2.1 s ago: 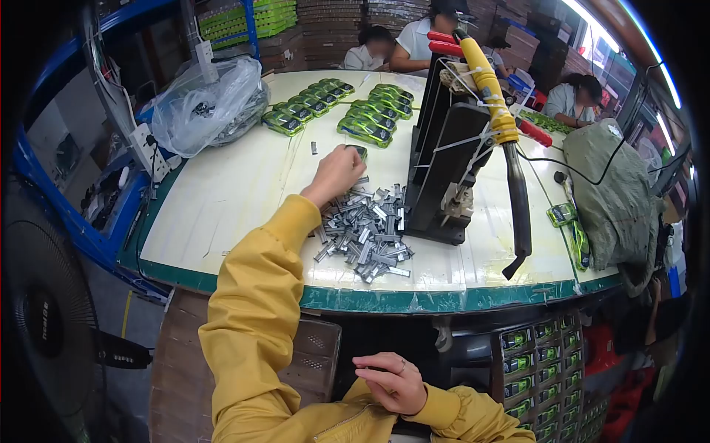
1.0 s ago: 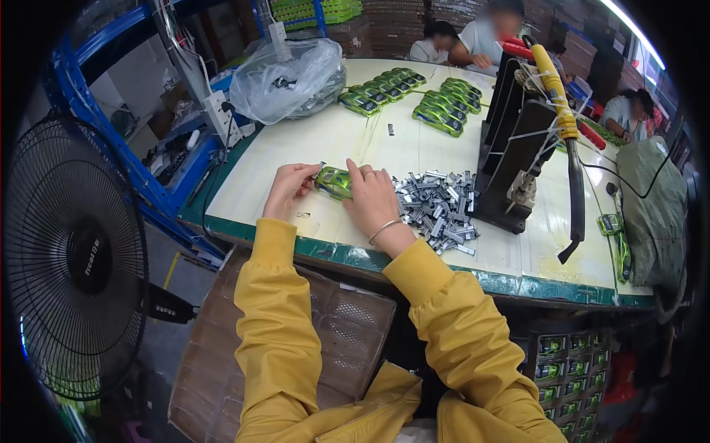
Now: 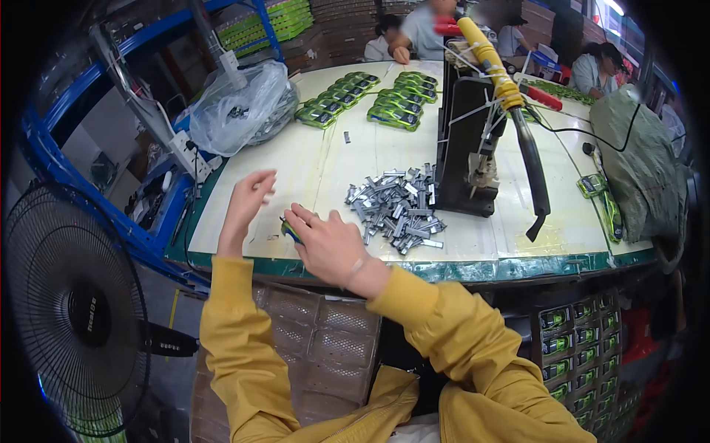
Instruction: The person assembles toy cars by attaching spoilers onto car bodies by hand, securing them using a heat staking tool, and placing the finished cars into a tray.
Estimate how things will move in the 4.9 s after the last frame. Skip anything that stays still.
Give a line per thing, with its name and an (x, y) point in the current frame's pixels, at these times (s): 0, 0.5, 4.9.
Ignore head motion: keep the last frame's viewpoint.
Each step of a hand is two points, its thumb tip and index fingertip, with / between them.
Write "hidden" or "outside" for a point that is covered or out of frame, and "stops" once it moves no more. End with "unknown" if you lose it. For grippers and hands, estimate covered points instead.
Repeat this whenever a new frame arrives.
green toy car body: (293, 229) (459, 275) (542, 285)
small grey spoiler: (347, 137) (386, 153) hidden
left hand: (277, 177)/(281, 174) (381, 139)/(384, 144) outside
right hand: (307, 245)/(299, 214) (455, 305)/(472, 253) (556, 256)/(536, 246)

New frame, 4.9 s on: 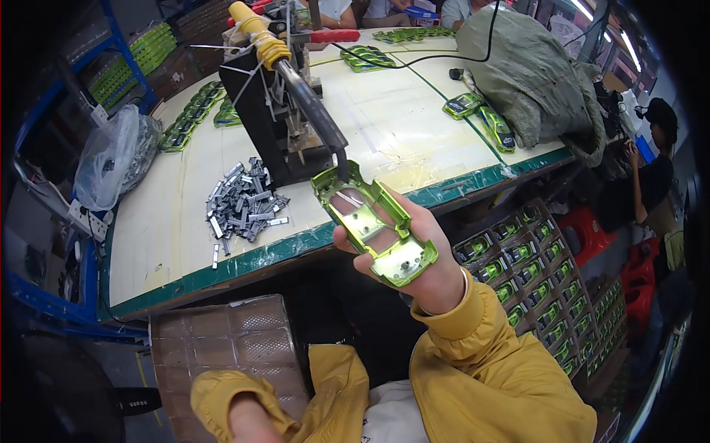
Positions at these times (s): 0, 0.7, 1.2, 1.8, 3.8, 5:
green toy car body: (374, 225) (375, 223) (375, 221) hidden (545, 359) hidden
left hand: outside (460, 442)/outside outside/(440, 436) (222, 235)/(223, 228) (221, 220)/(208, 215) (208, 132)/(206, 115)

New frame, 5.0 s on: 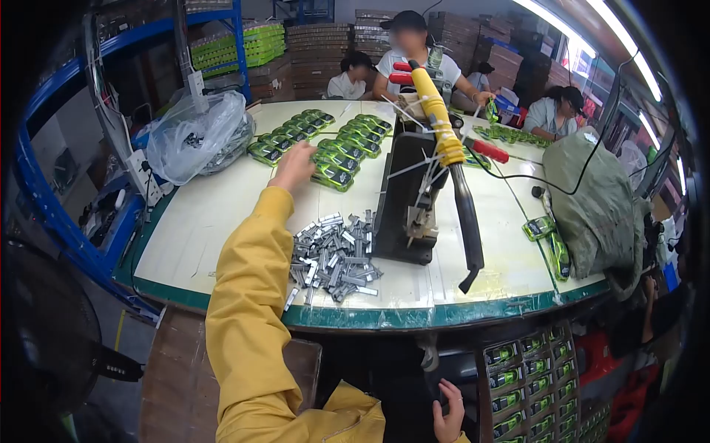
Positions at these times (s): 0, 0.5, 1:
left hand: (314, 165)/(317, 148) (316, 162)/(326, 162) (360, 152)/(348, 137)
right hand: (438, 403)/(443, 386) (419, 397)/(422, 379) (432, 393)/(433, 377)

